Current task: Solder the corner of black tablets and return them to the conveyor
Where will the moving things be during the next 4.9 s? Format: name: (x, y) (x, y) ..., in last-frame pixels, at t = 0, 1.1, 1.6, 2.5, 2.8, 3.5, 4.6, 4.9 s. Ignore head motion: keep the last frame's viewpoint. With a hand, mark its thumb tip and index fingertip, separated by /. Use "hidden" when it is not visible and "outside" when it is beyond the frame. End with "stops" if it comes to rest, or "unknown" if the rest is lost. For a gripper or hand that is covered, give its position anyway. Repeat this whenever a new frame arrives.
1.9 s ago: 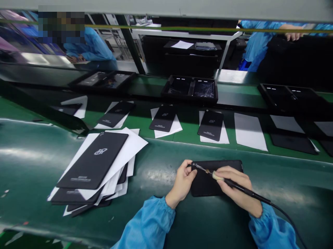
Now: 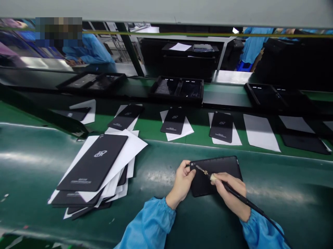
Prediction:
corded soldering iron: (225, 185) (224, 161) (283, 133) (239, 135) (262, 129) (246, 153) (223, 183) (223, 182)
black tablet: (215, 176) (230, 174) (285, 133) (284, 138) stops
black tablet: (221, 127) (221, 127) (221, 127) (238, 121) (253, 119) (214, 173) stops
left hand: (199, 169)/(193, 167) (201, 169)/(195, 164) (202, 168)/(199, 163) (199, 169)/(198, 165) (199, 169)/(198, 164) (195, 166)/(194, 161) (197, 169)/(192, 164) (197, 169)/(193, 164)
right hand: (217, 180)/(214, 179) (219, 167)/(213, 164) (279, 130)/(272, 126) (230, 134)/(234, 131) (263, 126)/(259, 123) (237, 155)/(235, 151) (215, 181)/(210, 179) (215, 180)/(209, 177)

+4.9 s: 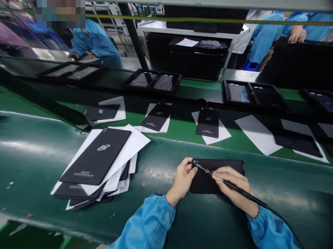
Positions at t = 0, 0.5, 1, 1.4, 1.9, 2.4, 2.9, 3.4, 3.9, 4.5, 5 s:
corded soldering iron: (228, 184) (229, 180) (231, 175) (230, 177) (232, 180) (227, 185) (224, 188) (230, 159) (308, 139) (238, 132) (269, 135)
black tablet: (217, 176) (218, 177) (218, 177) (218, 177) (218, 177) (217, 174) (219, 175) (230, 175) (294, 135) (304, 139) (304, 139)
black tablet: (208, 122) (208, 122) (208, 122) (208, 122) (208, 122) (208, 122) (208, 122) (208, 122) (208, 122) (257, 121) (297, 121)
right hand: (219, 181)/(213, 178) (221, 176)/(215, 174) (220, 173)/(214, 170) (220, 175)/(215, 172) (221, 176)/(218, 174) (220, 178)/(216, 179) (217, 182)/(213, 181) (225, 160)/(220, 158) (303, 132)/(296, 131) (226, 134)/(233, 130) (267, 129)/(265, 128)

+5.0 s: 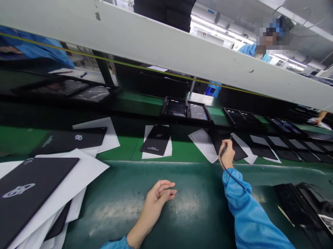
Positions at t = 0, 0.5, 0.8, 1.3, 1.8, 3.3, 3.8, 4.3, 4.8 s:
corded soldering iron: (225, 147) (226, 164) (214, 169) (205, 193) (196, 200) (197, 191) (196, 191) (200, 196) (195, 204)
black tablet: (221, 142) (197, 178) (187, 191) (186, 193) (185, 194) (185, 195) (184, 195) (184, 193) (184, 192)
left hand: (171, 188)/(170, 185) (164, 184)/(164, 179) (168, 188)/(167, 183) (170, 188)/(165, 185) stops
right hand: (223, 143)/(222, 142) (220, 160)/(222, 162) (207, 170)/(206, 167) (196, 193)/(194, 187) (187, 200)/(183, 198) (187, 191)/(183, 189) (186, 191)/(183, 191) (190, 195)/(188, 190) (187, 201)/(184, 195)

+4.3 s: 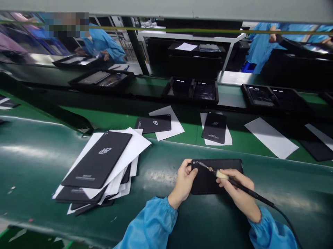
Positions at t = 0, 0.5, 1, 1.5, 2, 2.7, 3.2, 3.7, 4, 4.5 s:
corded soldering iron: (233, 182) (226, 188) (218, 194) (235, 172) (268, 145) (233, 136) (247, 136) (297, 143) (254, 160) (247, 179)
black tablet: (217, 176) (218, 175) (219, 175) (220, 175) (260, 154) (301, 145) stops
black tablet: (214, 128) (214, 128) (214, 128) (214, 128) (214, 128) (237, 126) (256, 126) (263, 137) (223, 177) (217, 177)
right hand: (221, 179)/(219, 173) (217, 183)/(215, 177) (212, 189)/(210, 183) (226, 174)/(221, 167) (262, 148)/(255, 147) (222, 138)/(228, 135) (241, 134)/(243, 130) (289, 138)/(282, 134) (248, 156)/(243, 153) (236, 175)/(233, 165)

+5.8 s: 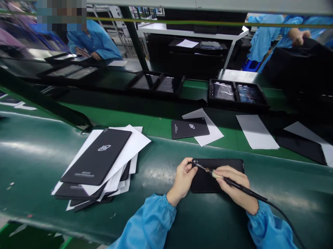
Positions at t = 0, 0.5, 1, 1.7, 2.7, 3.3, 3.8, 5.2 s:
corded soldering iron: (228, 181) (231, 177) (230, 171) (229, 175) (225, 188) (218, 193) (232, 160) (247, 138)
black tablet: (217, 176) (217, 176) (217, 176) (217, 176) (217, 175) (217, 174) (216, 175) (275, 134)
left hand: (200, 168)/(196, 163) (200, 168)/(196, 164) (200, 168)/(196, 164) (201, 167)/(196, 164) (200, 168)/(194, 164) (200, 168)/(194, 164) (202, 168)/(197, 164) (206, 151)/(208, 140)
right hand: (219, 178)/(214, 176) (221, 174)/(216, 171) (218, 169)/(213, 168) (217, 171)/(213, 170) (218, 182)/(214, 178) (214, 188)/(211, 184) (227, 161)/(222, 158) (243, 135)/(243, 131)

